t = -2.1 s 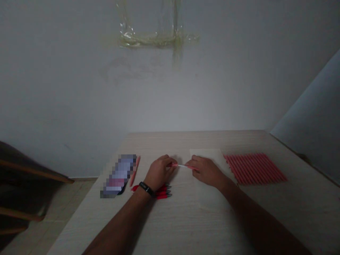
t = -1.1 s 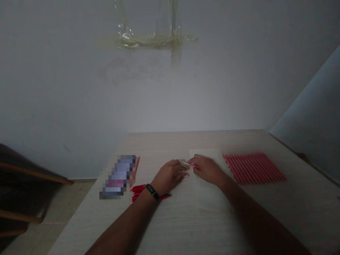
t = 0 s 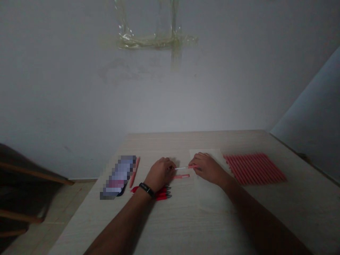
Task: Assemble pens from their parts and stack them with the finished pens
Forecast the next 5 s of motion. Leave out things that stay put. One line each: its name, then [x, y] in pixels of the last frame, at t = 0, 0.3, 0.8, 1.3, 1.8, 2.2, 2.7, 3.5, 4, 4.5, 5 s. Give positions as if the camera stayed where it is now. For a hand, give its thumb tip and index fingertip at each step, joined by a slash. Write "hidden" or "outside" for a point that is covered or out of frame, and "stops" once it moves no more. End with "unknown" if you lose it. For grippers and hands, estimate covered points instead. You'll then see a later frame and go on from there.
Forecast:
pink tapered pen lower barrel: [193, 166] [197, 165] [195, 166] [198, 164] [195, 165] [186, 165] [185, 166] [186, 164] [180, 165] [181, 163] [182, 163]
left hand: [175, 170]/[176, 171] [174, 170]/[174, 171] [177, 171]/[177, 172] [175, 172]/[176, 172] [174, 172]/[176, 172] [171, 171]/[175, 172] [171, 172]/[175, 173] [175, 168]/[177, 167] [175, 165]/[175, 165] [179, 176]/[180, 175] [178, 181]/[182, 180]
right hand: [194, 168]/[191, 168] [197, 167]/[194, 167] [196, 167]/[191, 169] [196, 166]/[196, 168] [193, 167]/[193, 168] [183, 166]/[183, 167] [182, 168]/[183, 168] [189, 166]/[183, 161] [185, 165]/[185, 165] [184, 163]/[185, 163] [186, 163]/[186, 162]

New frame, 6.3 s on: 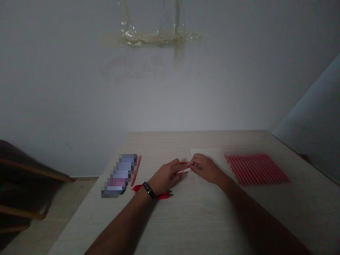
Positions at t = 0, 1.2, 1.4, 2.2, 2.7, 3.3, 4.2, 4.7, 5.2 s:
left hand: [182, 174]/[191, 167] [180, 178]/[181, 178] [180, 178]/[181, 178] [180, 178]/[182, 178] [183, 176]/[185, 174] [174, 168]/[174, 169] [169, 165]/[169, 165] [163, 159]/[163, 161] [169, 165]/[170, 165]
right hand: [191, 167]/[191, 169] [197, 167]/[196, 168] [194, 166]/[193, 167] [196, 176]/[196, 176] [196, 170]/[196, 171] [189, 169]/[189, 169] [193, 166]/[193, 167] [201, 158]/[202, 160] [196, 164]/[195, 165]

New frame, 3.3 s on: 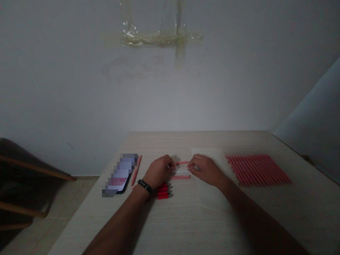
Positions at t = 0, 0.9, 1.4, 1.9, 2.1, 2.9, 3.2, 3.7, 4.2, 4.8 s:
pink pen upper barrel with clip: [181, 177] [181, 177] [181, 177] [181, 177] [181, 177] [181, 177] [181, 177] [184, 178] [182, 169] [184, 170]
small pink pen plunger: [186, 167] [186, 167] [186, 167] [186, 167] [186, 167] [186, 167] [186, 168] [192, 162] [189, 165] hidden
left hand: [174, 168]/[175, 169] [170, 165]/[169, 165] [164, 159]/[164, 161] [169, 165]/[170, 165] [171, 168]/[172, 169] [181, 169]/[181, 169] [184, 170]/[182, 170] [183, 181]/[185, 180] [182, 171]/[185, 168] [186, 171]/[185, 171]
right hand: [190, 169]/[190, 169] [194, 166]/[193, 167] [202, 158]/[202, 160] [196, 164]/[195, 165] [192, 167]/[192, 168] [188, 168]/[188, 169] [186, 170]/[185, 170] [193, 162]/[193, 164] [190, 166]/[189, 166] [189, 171]/[188, 170]

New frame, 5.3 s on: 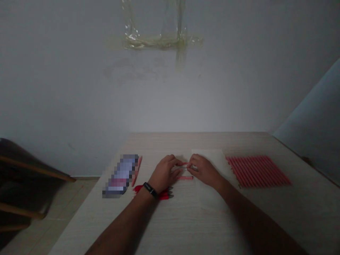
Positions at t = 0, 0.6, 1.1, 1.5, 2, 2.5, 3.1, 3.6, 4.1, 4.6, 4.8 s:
pink tapered pen lower barrel: [185, 164] [183, 164] [187, 163] [187, 164] [190, 161] [184, 171] [192, 158] [190, 161] [188, 166] [189, 166] [193, 162]
white ink refill: hidden [174, 161] [178, 164] [179, 165] [181, 164] [175, 162] [179, 162] [179, 164] [180, 168] [182, 167] [183, 162]
left hand: [183, 171]/[185, 167] [173, 163]/[173, 163] [174, 166]/[176, 166] [174, 166]/[176, 166] [175, 167]/[177, 167] [173, 165]/[174, 165] [173, 166]/[174, 166] [173, 167]/[175, 166] [178, 169]/[181, 165] [184, 170]/[185, 153] [183, 174]/[183, 159]
right hand: [189, 169]/[189, 170] [184, 167]/[185, 168] [192, 162]/[192, 163] [190, 163]/[189, 164] [189, 163]/[188, 162] [188, 169]/[186, 167] [195, 159]/[195, 159] [193, 161]/[194, 161] [188, 167]/[188, 167] [190, 168]/[188, 167] [196, 165]/[193, 164]

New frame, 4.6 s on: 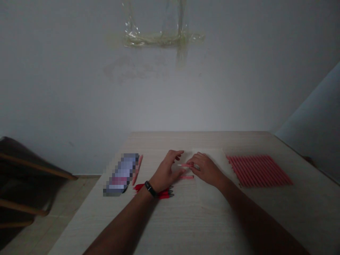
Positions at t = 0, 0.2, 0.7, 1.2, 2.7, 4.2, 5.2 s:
pink pen upper barrel with clip: [185, 177] [185, 177] [178, 164] [176, 163] [177, 163] [180, 169] [178, 157]
pink tapered pen lower barrel: [190, 165] [193, 162] [199, 157] [198, 158] [192, 163] [193, 163] [159, 158]
white ink refill: [182, 166] [183, 161] [189, 158] [188, 158] [182, 163] hidden hidden
left hand: [184, 170]/[185, 152] [183, 173]/[183, 158] [177, 169]/[176, 167] [175, 166]/[174, 165] [175, 164]/[178, 164] [180, 171]/[183, 169] [176, 158]/[176, 158]
right hand: [190, 167]/[188, 166] [196, 164]/[193, 164] [201, 159]/[198, 160] [201, 159]/[199, 159] [193, 163]/[195, 165] [195, 159]/[196, 163] [193, 166]/[187, 158]

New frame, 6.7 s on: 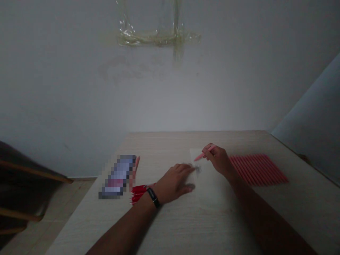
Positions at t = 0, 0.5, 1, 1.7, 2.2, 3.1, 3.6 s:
pink pen upper barrel with clip: [210, 149] [210, 150] [215, 147] [191, 163] [177, 152] [177, 153] [184, 162]
pink tapered pen lower barrel: [200, 157] [200, 157] [202, 153] [174, 159] [159, 153] [159, 154] [168, 158]
left hand: [194, 191]/[196, 170] [195, 201]/[199, 182] [195, 196]/[200, 181] [180, 161]/[183, 161] [166, 153]/[169, 152] [166, 153]/[169, 151] [175, 158]/[178, 159]
right hand: [203, 150]/[204, 155] [204, 150]/[205, 156] [208, 147]/[209, 151] [188, 164]/[188, 161] [191, 164]/[187, 153] [191, 165]/[186, 153] [190, 165]/[187, 159]

